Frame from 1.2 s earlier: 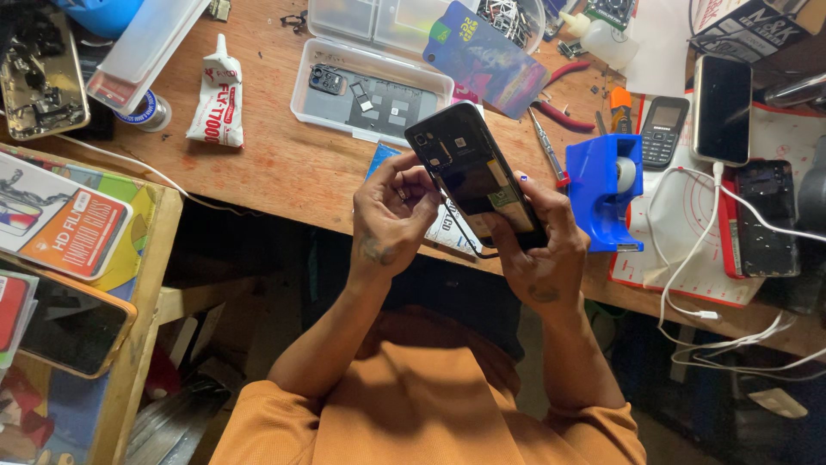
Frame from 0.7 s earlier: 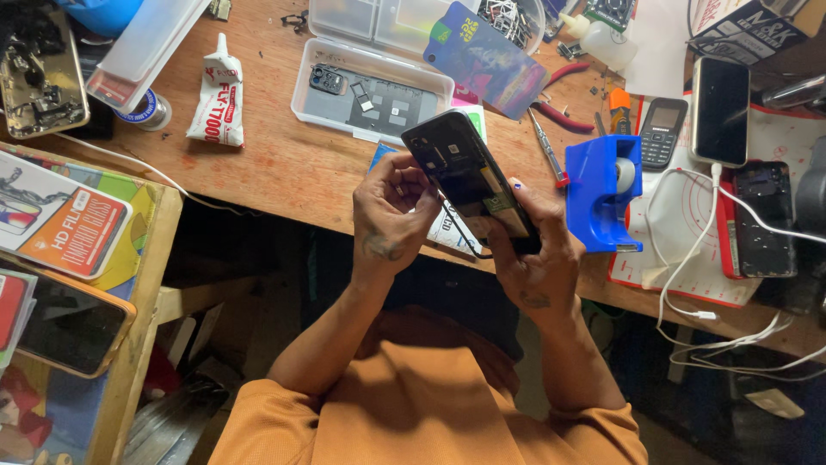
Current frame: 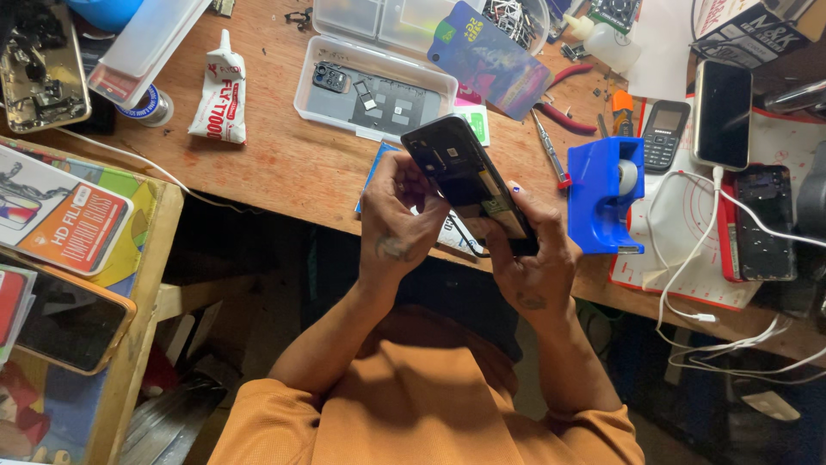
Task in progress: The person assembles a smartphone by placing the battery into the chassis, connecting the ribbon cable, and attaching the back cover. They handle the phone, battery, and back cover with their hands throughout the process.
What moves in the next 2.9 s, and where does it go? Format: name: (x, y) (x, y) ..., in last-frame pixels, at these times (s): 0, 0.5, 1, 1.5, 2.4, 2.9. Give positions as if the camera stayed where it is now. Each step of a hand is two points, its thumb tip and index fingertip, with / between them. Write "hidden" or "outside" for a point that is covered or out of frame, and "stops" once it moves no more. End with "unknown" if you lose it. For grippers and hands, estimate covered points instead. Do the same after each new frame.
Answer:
black smartphone with exposed internals: (469, 186) (470, 186) (476, 183) (479, 190) (472, 212) (460, 206)
left hand: (452, 185)/(434, 169) (448, 189)/(431, 172) (454, 195)/(434, 179) (451, 209)/(443, 182) (450, 219)/(438, 197) (447, 207)/(435, 196)
right hand: (487, 225)/(519, 191) (486, 223)/(520, 190) (492, 220)/(522, 183) (500, 228)/(511, 185) (538, 172)/(488, 195) (458, 214)/(466, 194)

